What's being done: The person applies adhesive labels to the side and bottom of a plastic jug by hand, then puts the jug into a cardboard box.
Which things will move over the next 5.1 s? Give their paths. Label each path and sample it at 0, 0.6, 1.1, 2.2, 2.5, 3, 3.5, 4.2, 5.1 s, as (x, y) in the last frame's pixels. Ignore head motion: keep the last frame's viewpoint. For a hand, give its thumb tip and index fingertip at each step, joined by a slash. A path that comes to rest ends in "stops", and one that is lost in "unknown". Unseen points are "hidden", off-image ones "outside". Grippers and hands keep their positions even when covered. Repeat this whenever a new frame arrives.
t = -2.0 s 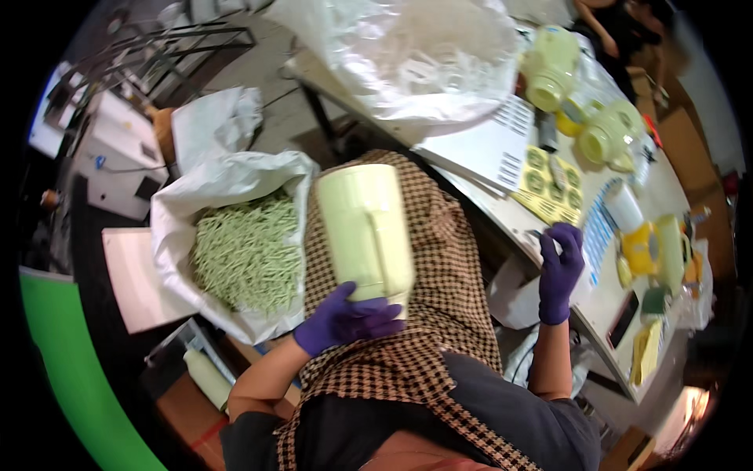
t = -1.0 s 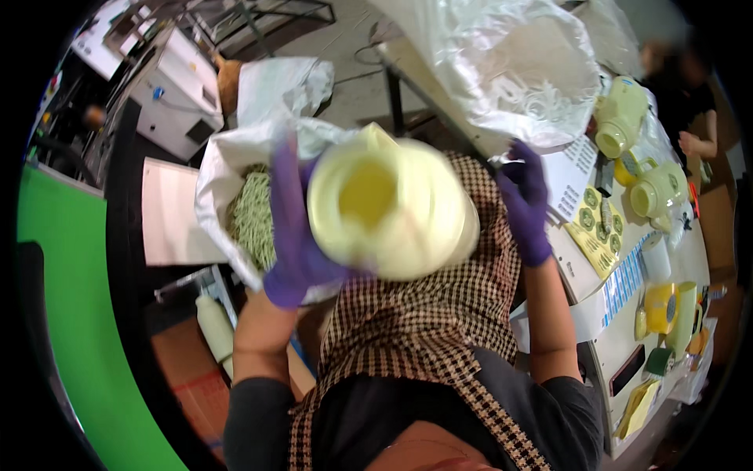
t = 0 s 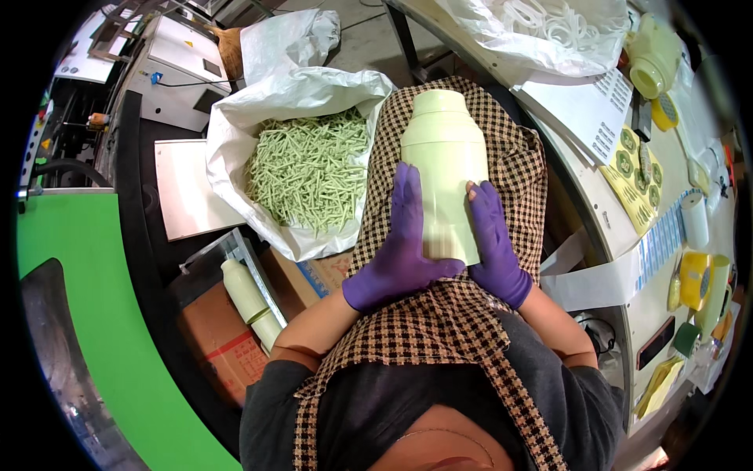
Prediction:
pale green plastic jug: (445, 177) (440, 175) (442, 188) (427, 195) (429, 195) (430, 197) (435, 198) (442, 192) (446, 206)
round green and gold sticker: hidden hidden hidden (660, 196) (655, 169) (448, 197) (462, 200) hidden hidden
left hand: (462, 268)/(408, 170) (461, 267)/(421, 173) (436, 96)/(435, 75) (389, 102)/(412, 102) (387, 108)/(404, 104) (388, 103)/(411, 103) (400, 107)/(417, 103) (460, 105)/(458, 88) (573, 170)/(591, 154)
right hand: (462, 237)/(469, 190) (463, 257)/(469, 201) (617, 159)/(627, 148) (696, 182)/(668, 178) (660, 174)/(657, 172) (460, 185)/(457, 182) (464, 196)/(486, 144) (642, 159)/(651, 146) (607, 150)/(608, 137)

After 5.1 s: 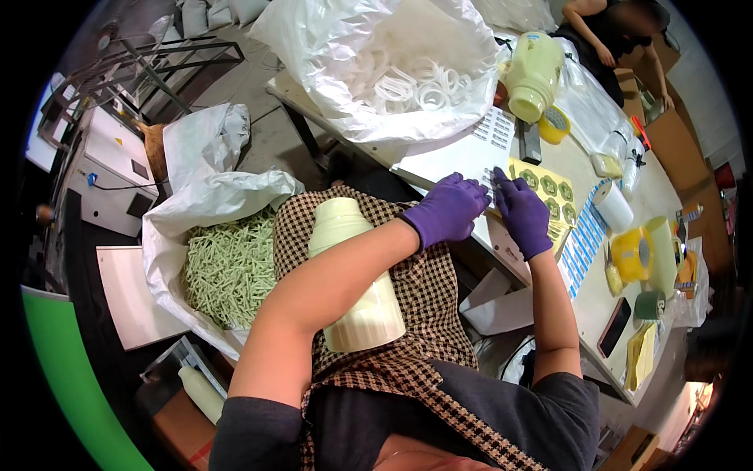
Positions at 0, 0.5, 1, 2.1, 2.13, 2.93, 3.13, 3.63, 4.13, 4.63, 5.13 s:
pale green plastic jug: (359, 288) (355, 276) (350, 290) (543, 135) (569, 134) (596, 123) (603, 120) (617, 115) stops
pale green plastic jug: (233, 431) (233, 431) (233, 431) (233, 431) (233, 431) (197, 421) (221, 373) (258, 309) (235, 288) (246, 326) (257, 317)
small printed logo label: (489, 192) (413, 238) (354, 272) hidden hidden hidden hidden hidden hidden hidden hidden
pale green plastic sprue stick: hidden hidden hidden hidden hidden hidden hidden (298, 272) (276, 298) hidden hidden
left hand: (469, 222)/(484, 201) (333, 203)/(341, 184) (323, 241)/(332, 199) (245, 356)/(240, 346) (237, 374)/(234, 366) (210, 425)/(203, 432) (250, 376)/(228, 387) (307, 313)/(296, 313) (264, 287)/(199, 270) (274, 329)/(208, 313) (291, 322)/(221, 300)
right hand: (500, 191)/(499, 178) (432, 262)/(417, 238) (381, 292)/(353, 273) (581, 182)/(560, 164) (593, 177)/(572, 159) (437, 203)/(426, 187) (371, 280)/(356, 261) (316, 328)/(292, 306) (283, 328)/(249, 301) (271, 222)/(251, 215) (423, 66)/(427, 62)

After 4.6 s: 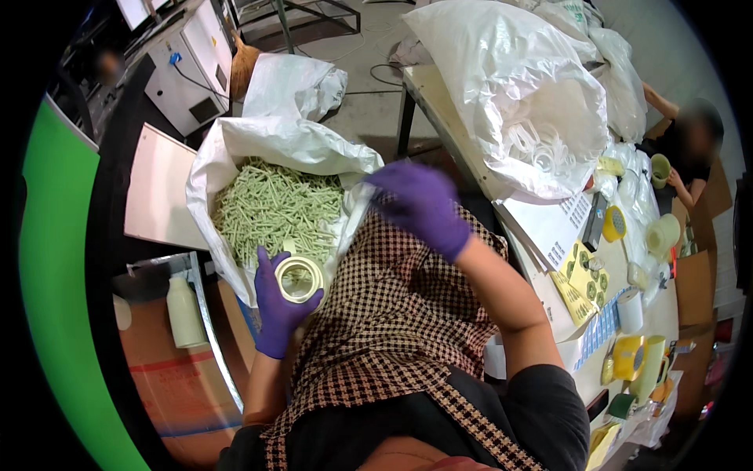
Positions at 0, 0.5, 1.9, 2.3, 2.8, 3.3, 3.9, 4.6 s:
pale green plastic jug: (298, 277) (323, 273) (318, 264) (312, 259) (330, 252) (419, 255) (403, 252) (413, 263)
blue and white barcode label: hidden hidden hidden hidden hidden hidden (556, 340) (453, 219)
left hand: (316, 291)/(258, 245) (345, 292)/(291, 239) (361, 291)/(321, 232) (367, 289)/(344, 239) (352, 284)/(350, 240) (388, 338)/(404, 342) (382, 325)/(410, 338) (393, 338)/(417, 348)
right hand: (387, 193)/(374, 176) (544, 130)/(548, 127) (348, 288)/(340, 280) (353, 284)/(344, 278) (347, 307)/(340, 290) (578, 353)/(595, 348) (559, 340)/(564, 340) (454, 217)/(462, 214)

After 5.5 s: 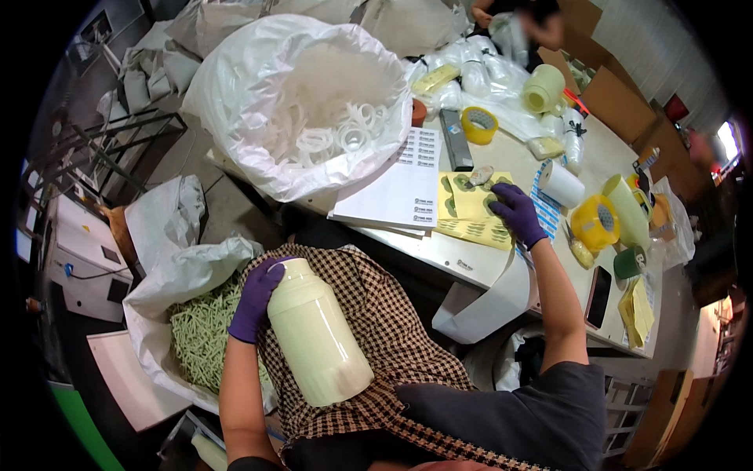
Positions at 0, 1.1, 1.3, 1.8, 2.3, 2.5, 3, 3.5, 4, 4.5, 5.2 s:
round green and gold sticker: (492, 203) (500, 181) (521, 185) (328, 335) (332, 323) hidden hidden hidden hidden hidden hidden
left hand: (280, 265)/(291, 262) (251, 274)/(275, 259) (253, 272)/(277, 255) (238, 283)/(263, 261) (255, 272)/(269, 257) (273, 258)/(278, 252) (359, 378)/(280, 332) (337, 391)/(282, 334) (371, 324)/(377, 293) (407, 237)/(416, 210) (406, 237)/(415, 219)
right hand: (492, 206)/(494, 190) (522, 191)/(518, 193) (519, 196)/(516, 193) (331, 322)/(324, 313) (330, 321)/(331, 266) (352, 371)/(338, 298) (361, 341)/(338, 317) (363, 359)/(334, 318) (483, 182)/(475, 173) (474, 201)/(471, 185) (435, 215)/(437, 208)

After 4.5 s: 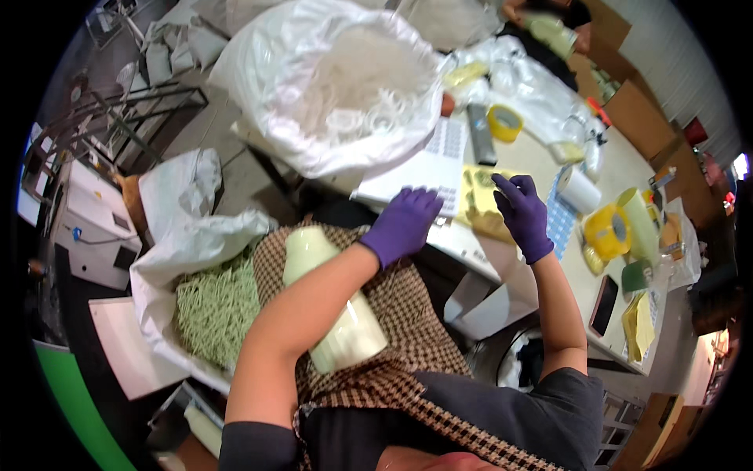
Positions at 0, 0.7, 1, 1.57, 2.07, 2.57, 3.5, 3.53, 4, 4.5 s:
pale green plastic jug: (334, 301) (334, 301) (334, 301) (326, 312) (320, 320) (322, 318) (333, 299) (341, 294) hidden hidden
pale green plastic jug: (204, 429) (204, 429) (204, 429) (204, 429) (204, 429) (204, 429) (204, 429) (204, 429) (206, 430) outside
small printed logo label: hidden (450, 206) (444, 196) (340, 281) (324, 298) (345, 296) hidden hidden hidden hidden
left hand: (427, 225)/(439, 200) (427, 224)/(437, 208) (423, 223)/(434, 206) (305, 238)/(312, 228) (304, 244)/(307, 234) (310, 246)/(315, 235) (220, 425)/(220, 426) (221, 435)/(224, 439) (214, 447)/(215, 447) outside
right hand: (496, 196)/(494, 180) (457, 206)/(459, 200) (455, 199)/(451, 189) (366, 292)/(344, 277) (350, 312)/(322, 298) (384, 296)/(350, 285) (387, 319)/(381, 261) (390, 312)/(387, 254) unknown

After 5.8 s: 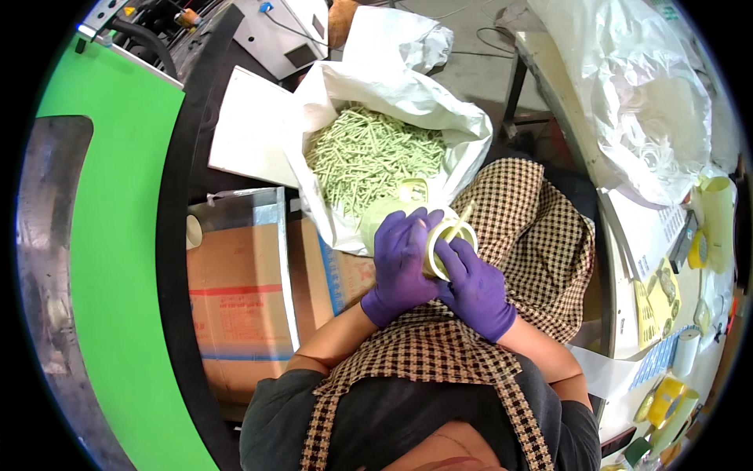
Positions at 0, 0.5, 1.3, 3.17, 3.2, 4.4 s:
pale green plastic jug: (414, 230) (408, 177) (414, 220) (524, 198) (526, 210) (522, 230)
pale green plastic sprue stick: (459, 221) (439, 192) hidden hidden hidden hidden
left hand: (460, 261)/(429, 213) (420, 194)/(359, 142) (433, 247)/(382, 189) (474, 274)/(489, 271) (473, 283)/(488, 285) (485, 300)/(502, 313)
right hand: (439, 285)/(437, 244) (453, 241)/(446, 194) (591, 164)/(590, 144) (613, 335)/(631, 328) (627, 344)/(642, 340) (565, 193)/(565, 193)

